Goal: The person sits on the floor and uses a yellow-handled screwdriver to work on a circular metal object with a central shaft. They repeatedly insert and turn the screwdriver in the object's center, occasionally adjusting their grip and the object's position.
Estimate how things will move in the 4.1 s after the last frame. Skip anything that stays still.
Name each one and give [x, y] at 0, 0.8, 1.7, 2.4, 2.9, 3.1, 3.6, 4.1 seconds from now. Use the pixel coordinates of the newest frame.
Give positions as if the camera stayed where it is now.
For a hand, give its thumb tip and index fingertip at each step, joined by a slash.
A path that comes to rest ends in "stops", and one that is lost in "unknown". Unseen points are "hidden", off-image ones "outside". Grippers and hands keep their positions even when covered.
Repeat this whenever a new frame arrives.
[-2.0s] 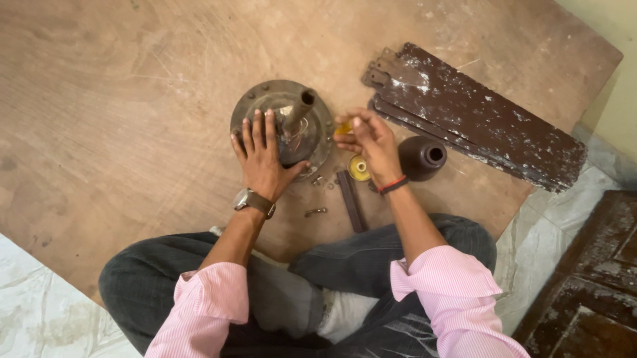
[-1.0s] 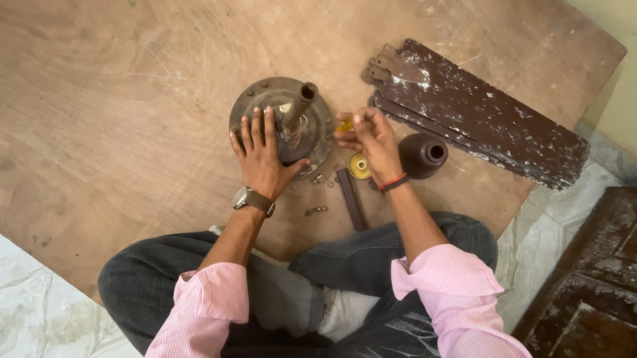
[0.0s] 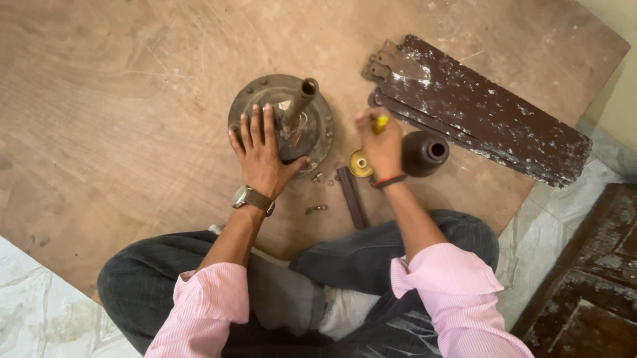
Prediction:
yellow-handled screwdriver: [379, 123] [340, 136] [339, 137] [340, 171] [368, 109] [358, 111] [347, 116] [345, 117]
small metal screw: hidden [327, 137] hidden hidden [335, 179] stops
right hand: [359, 113]/[359, 120] [327, 141]/[333, 126] [336, 141]/[333, 128] [336, 179]/[334, 171] [372, 109]/[376, 95] [361, 111]/[366, 98] [352, 117]/[356, 104] [349, 120]/[352, 94]

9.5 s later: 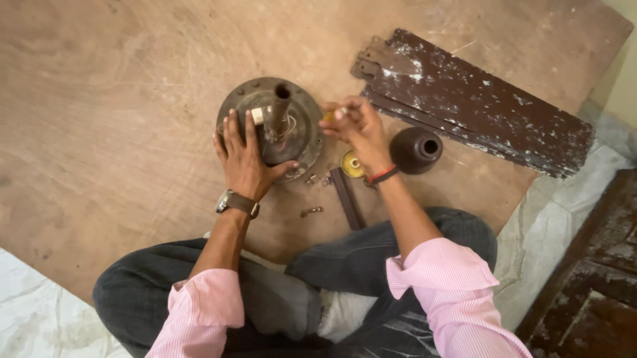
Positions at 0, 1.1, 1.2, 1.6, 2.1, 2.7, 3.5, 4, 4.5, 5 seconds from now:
yellow-handled screwdriver: [329, 116] [327, 121] [327, 120] [329, 119] [328, 120] [330, 120] [334, 116] [343, 120] [336, 118] [333, 120]
right hand: [340, 112]/[336, 104] [340, 116]/[332, 112] [341, 116]/[329, 109] [344, 114]/[338, 110] [344, 113]/[336, 111] [346, 113]/[333, 109] [351, 108]/[342, 101] [359, 101]/[352, 100] [345, 112]/[346, 105] [343, 116]/[344, 107]

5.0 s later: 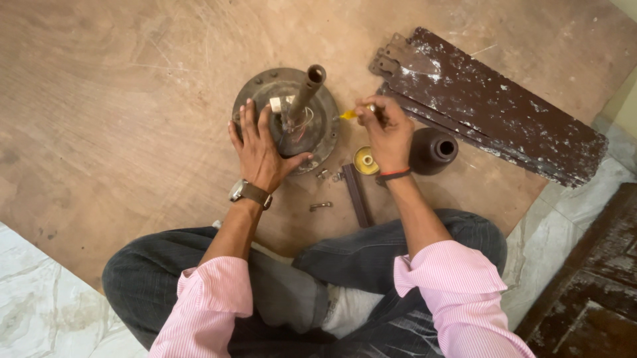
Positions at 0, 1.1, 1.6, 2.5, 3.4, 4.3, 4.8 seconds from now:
yellow-handled screwdriver: [352, 113] [349, 111] [352, 112] [352, 111] [353, 110] [354, 125] [356, 128]
small metal screw: [334, 118] [334, 118] [334, 118] [334, 118] [334, 118] [337, 123] [338, 142]
right hand: [362, 110]/[364, 101] [363, 105]/[355, 99] [368, 104]/[364, 99] [368, 103]/[363, 98] [370, 101]/[362, 98] [339, 127]/[349, 113] [343, 130]/[343, 122]

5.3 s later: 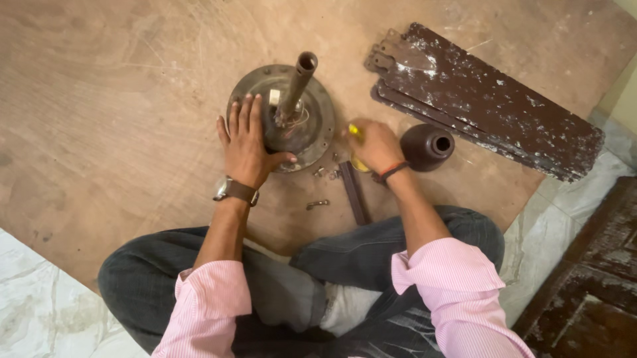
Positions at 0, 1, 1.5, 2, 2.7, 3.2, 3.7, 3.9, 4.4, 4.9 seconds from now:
yellow-handled screwdriver: [354, 130] [351, 118] [351, 123] [349, 126] [343, 124] [340, 125] [337, 126] [336, 127] hidden hidden
left hand: [295, 163]/[256, 96] [290, 160]/[246, 100] stops
right hand: [344, 134]/[350, 128] [344, 117]/[352, 115] [340, 125]/[344, 117] [334, 127]/[337, 122] [342, 126]/[345, 125] [341, 132]/[347, 129] [341, 130]/[345, 127] [339, 128]/[346, 127] [348, 132]/[354, 133] [338, 131]/[344, 128]

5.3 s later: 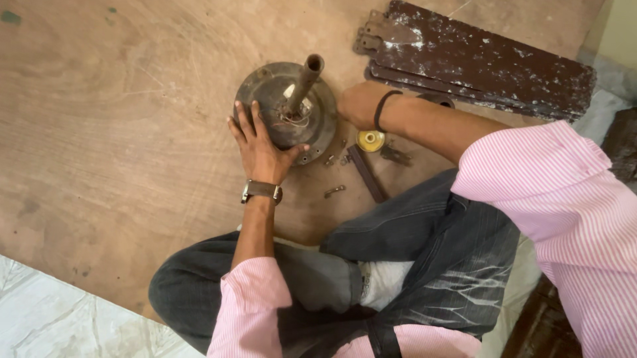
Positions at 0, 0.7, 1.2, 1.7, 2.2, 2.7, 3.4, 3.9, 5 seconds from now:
yellow-handled screwdriver: hidden [374, 116] [362, 110] [366, 101] [364, 104] stops
left hand: [307, 150]/[251, 103] [291, 158]/[238, 108] [307, 151]/[236, 120] [312, 152]/[250, 109] [314, 151]/[254, 106] stops
right hand: [353, 117]/[355, 117] [373, 122]/[373, 105] [361, 113]/[365, 102] [367, 103]/[368, 96] [361, 104]/[367, 100] [360, 106]/[362, 92] [362, 103]/[357, 83] [374, 93]/[365, 91] [376, 90]/[365, 87]

